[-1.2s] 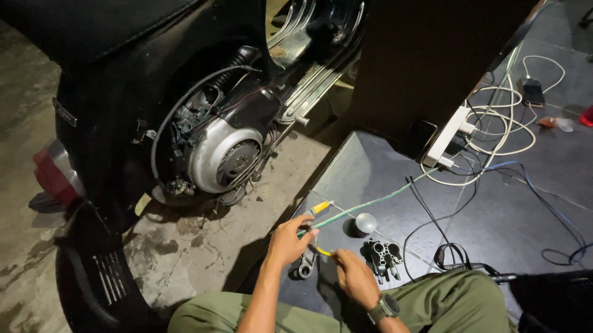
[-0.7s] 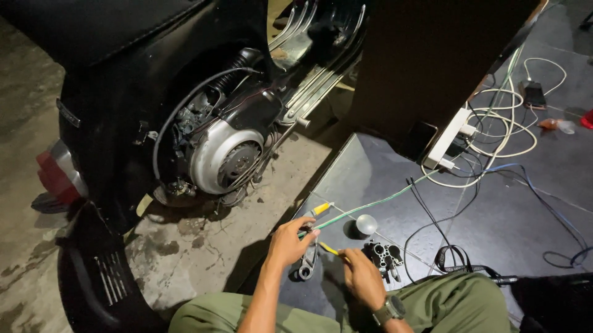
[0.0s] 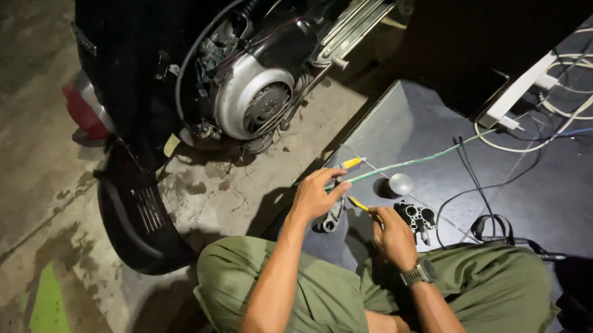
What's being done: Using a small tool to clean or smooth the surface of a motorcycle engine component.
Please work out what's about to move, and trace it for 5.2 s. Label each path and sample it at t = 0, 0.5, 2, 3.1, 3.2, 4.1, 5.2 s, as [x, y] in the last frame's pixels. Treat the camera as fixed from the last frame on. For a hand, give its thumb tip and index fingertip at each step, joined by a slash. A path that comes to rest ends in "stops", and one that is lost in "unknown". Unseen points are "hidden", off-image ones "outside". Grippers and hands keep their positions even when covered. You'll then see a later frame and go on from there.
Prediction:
small yellow-handled brush: [361, 206] [350, 214] [355, 206] [350, 214] [360, 209] [352, 213] [358, 212]
left hand: [348, 186]/[345, 175] [342, 189]/[344, 179] [342, 189]/[342, 179] [341, 186]/[340, 177] [340, 189]/[341, 179] [339, 174]/[339, 179] [342, 176]/[338, 169]
right hand: [376, 225]/[370, 214] [365, 233]/[359, 220] [370, 223]/[366, 215] [367, 230]/[362, 218] [374, 223]/[369, 217] [366, 226]/[362, 219] [373, 226]/[366, 219]

